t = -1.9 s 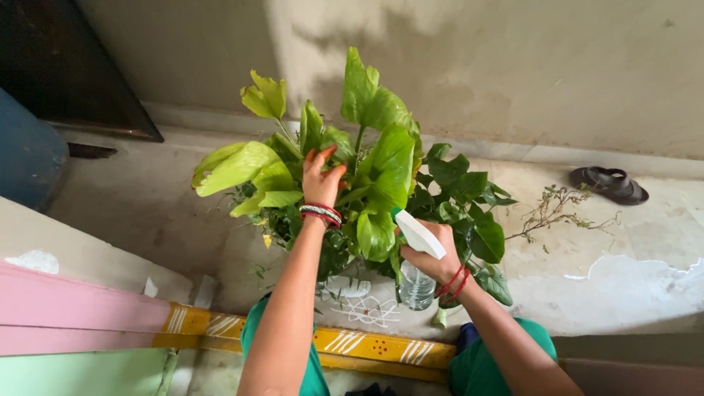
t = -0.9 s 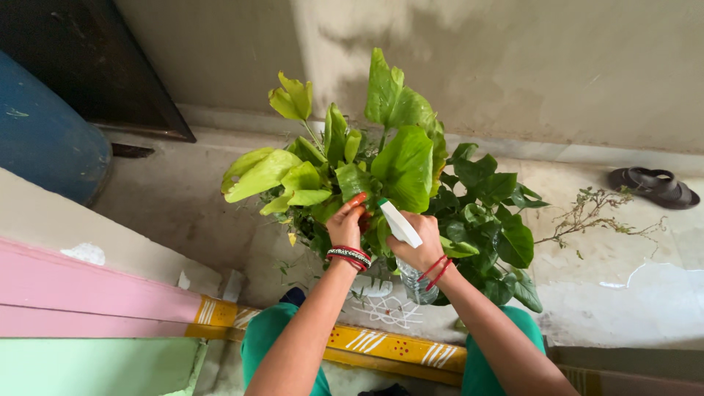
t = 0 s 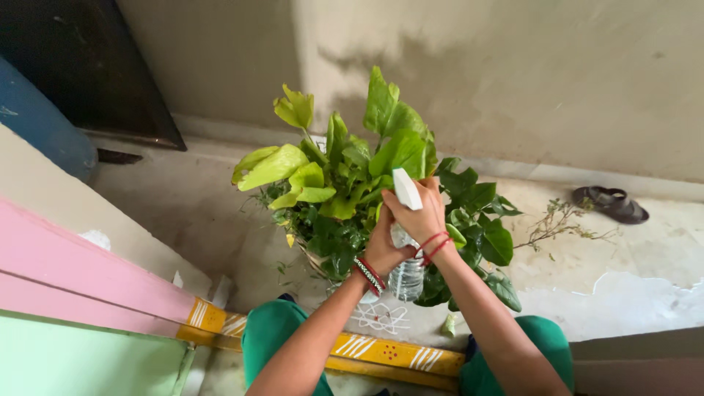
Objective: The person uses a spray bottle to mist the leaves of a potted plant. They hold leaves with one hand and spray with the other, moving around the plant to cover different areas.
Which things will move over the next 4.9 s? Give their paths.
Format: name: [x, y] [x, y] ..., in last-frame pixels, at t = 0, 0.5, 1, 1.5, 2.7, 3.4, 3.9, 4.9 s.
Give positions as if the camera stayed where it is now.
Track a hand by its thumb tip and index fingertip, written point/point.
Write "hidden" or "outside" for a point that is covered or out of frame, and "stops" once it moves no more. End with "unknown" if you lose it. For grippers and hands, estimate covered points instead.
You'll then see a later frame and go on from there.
clear spray bottle with white and green nozzle: [406, 235] [335, 227] [331, 239] [334, 227] [331, 228] [312, 233] stops
left hand: [420, 247]/[399, 192] [353, 197]/[329, 184] [350, 190]/[341, 190] [350, 179]/[338, 182] [353, 183]/[335, 187] [331, 189]/[314, 190] [335, 189]/[316, 193] [336, 199]/[315, 198]
right hand: [384, 195]/[396, 192] [334, 208]/[350, 174] [357, 172]/[353, 151] [357, 181]/[357, 160] [352, 185]/[351, 158] [339, 184]/[330, 162] [341, 190]/[332, 165] [340, 191]/[331, 166]

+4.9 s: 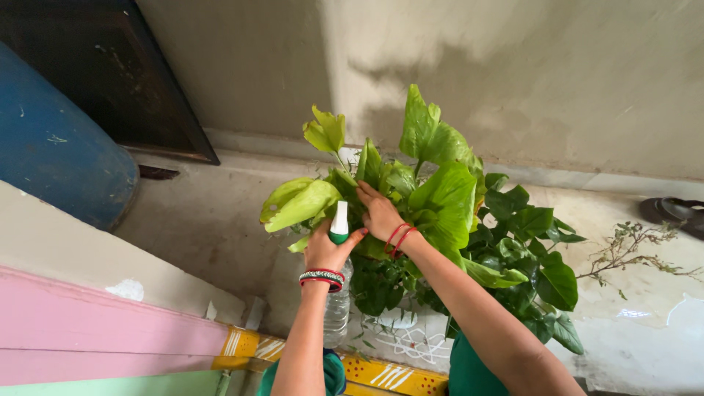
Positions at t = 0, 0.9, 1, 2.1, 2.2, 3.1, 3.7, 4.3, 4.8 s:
clear spray bottle with white and green nozzle: [338, 273] [333, 279] [331, 277] [313, 290] [312, 292] [317, 281] [335, 266] [320, 295] [325, 322]
left hand: [365, 231]/[341, 228] [362, 238]/[336, 237] [359, 236]/[335, 234] [335, 240]/[313, 238] [334, 241]/[313, 239] [344, 234]/[318, 234] [352, 226]/[326, 214] [341, 242]/[314, 240] [360, 275]/[332, 266]
right hand: [369, 216]/[359, 188] [366, 218]/[354, 187] [364, 215]/[351, 186] [333, 234]/[318, 224] [335, 233]/[320, 222] [335, 227]/[322, 202] [347, 223]/[335, 205] [340, 226]/[334, 202] [351, 222]/[355, 213]

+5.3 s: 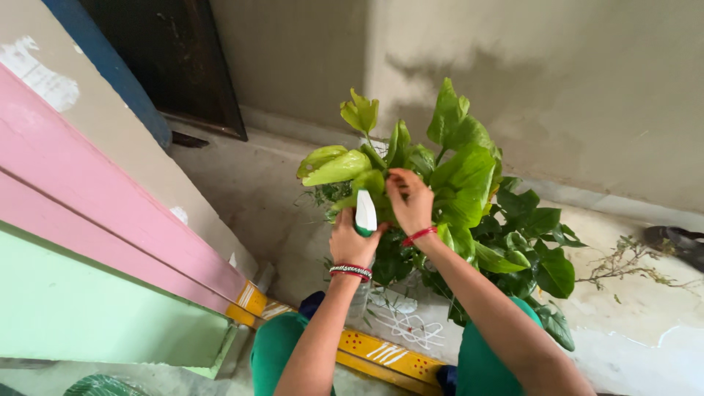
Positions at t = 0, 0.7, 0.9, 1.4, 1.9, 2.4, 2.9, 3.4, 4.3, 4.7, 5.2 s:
clear spray bottle with white and green nozzle: [360, 255] [418, 253] [425, 249] [457, 236] [499, 247] [532, 268] [515, 255] [515, 248] [519, 245] [518, 246] [518, 252]
left hand: [386, 224]/[358, 211] [441, 232]/[400, 194] [447, 226]/[407, 187] [474, 259]/[451, 228] [502, 275]/[489, 233] [501, 201]/[474, 172] [467, 181]/[465, 164] [460, 176]/[458, 180] [461, 176]/[448, 171] [455, 178]/[444, 172] [466, 218]/[462, 209]
right hand: [392, 183]/[392, 171] [419, 235]/[423, 214] [424, 231]/[428, 211] [477, 207]/[473, 187] [500, 218]/[507, 204] [517, 245]/[517, 235] [500, 228]/[502, 223] [500, 228]/[506, 208] [503, 228]/[506, 214] stops

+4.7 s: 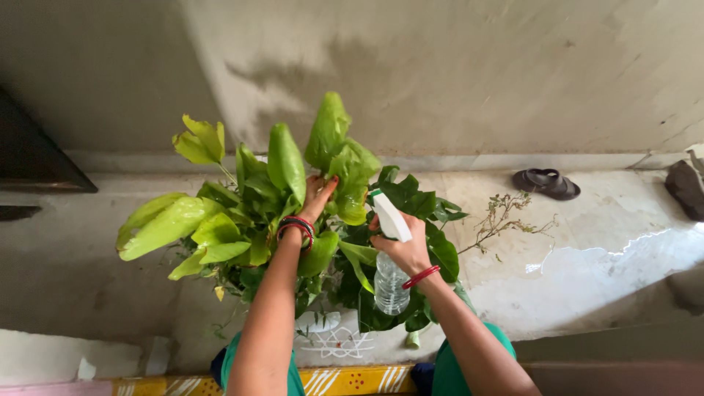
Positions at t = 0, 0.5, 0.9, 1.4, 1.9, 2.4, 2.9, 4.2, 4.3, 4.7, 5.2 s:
clear spray bottle with white and green nozzle: [392, 255] [393, 262] [383, 266] [390, 276] [385, 305] [390, 322] [405, 352] [405, 328] [401, 329] [394, 326] [394, 327]
left hand: [332, 182]/[323, 175] [351, 223]/[348, 212] [351, 226]/[339, 219] [348, 221]/[337, 216] [340, 227]/[327, 205] [341, 248]/[329, 225] [359, 277]/[356, 248] [331, 255]/[339, 228] [330, 251]/[336, 223] [324, 253]/[328, 223] [320, 252]/[323, 223]
right hand: [374, 239]/[375, 227] [372, 240]/[375, 228] [362, 242]/[368, 235] [368, 250]/[370, 243] [352, 291]/[354, 280] [360, 309]/[360, 293] [387, 327]/[385, 313] [384, 312]/[387, 300] [381, 315]/[384, 303] [374, 309]/[376, 296] [374, 310]/[376, 297]

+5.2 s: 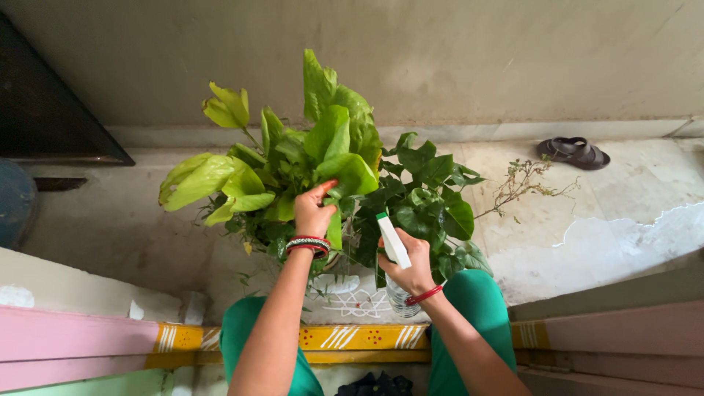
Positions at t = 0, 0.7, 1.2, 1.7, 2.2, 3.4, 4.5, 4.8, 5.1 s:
clear spray bottle with white and green nozzle: [399, 271] [393, 278] [386, 281] [375, 283] [370, 289] [367, 279] [361, 254] [362, 228] [370, 220]
left hand: [332, 208]/[335, 180] [344, 207]/[350, 197] [305, 193]/[296, 184] [317, 216]/[302, 207] [305, 220]/[302, 209] [328, 251]/[324, 236] [304, 188]/[291, 175] [305, 168]/[302, 159] [294, 160]/[291, 158]
right hand: [381, 255]/[383, 243] [370, 268]/[372, 256] [363, 272]/[365, 262] [354, 275]/[355, 261] [346, 278]/[350, 268] [347, 264]/[349, 255] [339, 237]/[339, 224] [337, 207]/[340, 204] [350, 199]/[349, 191]

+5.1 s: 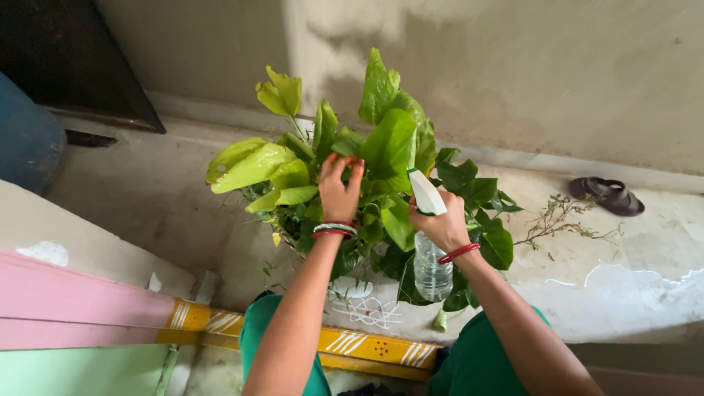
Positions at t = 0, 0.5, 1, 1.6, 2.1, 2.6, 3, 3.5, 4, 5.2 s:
clear spray bottle with white and green nozzle: [431, 238] [438, 235] [423, 230] [414, 232] [411, 232] [409, 227] [407, 224] [405, 230] [400, 227] [381, 232]
left hand: [360, 164]/[354, 161] [386, 174]/[374, 168] [365, 174]/[355, 149] [383, 194]/[372, 171] [381, 193]/[372, 171] [360, 177]/[341, 154] [360, 177]/[335, 157] [376, 199]/[365, 180] [373, 194]/[364, 178] [290, 166]/[294, 160]
right hand: [413, 213]/[413, 205] [418, 216]/[418, 202] [401, 212]/[402, 198] [386, 203]/[390, 195] [385, 207]/[388, 197] [385, 206]/[389, 195] [386, 205]/[389, 195] [377, 206]/[379, 194] [374, 201]/[376, 190] [353, 215]/[354, 196]

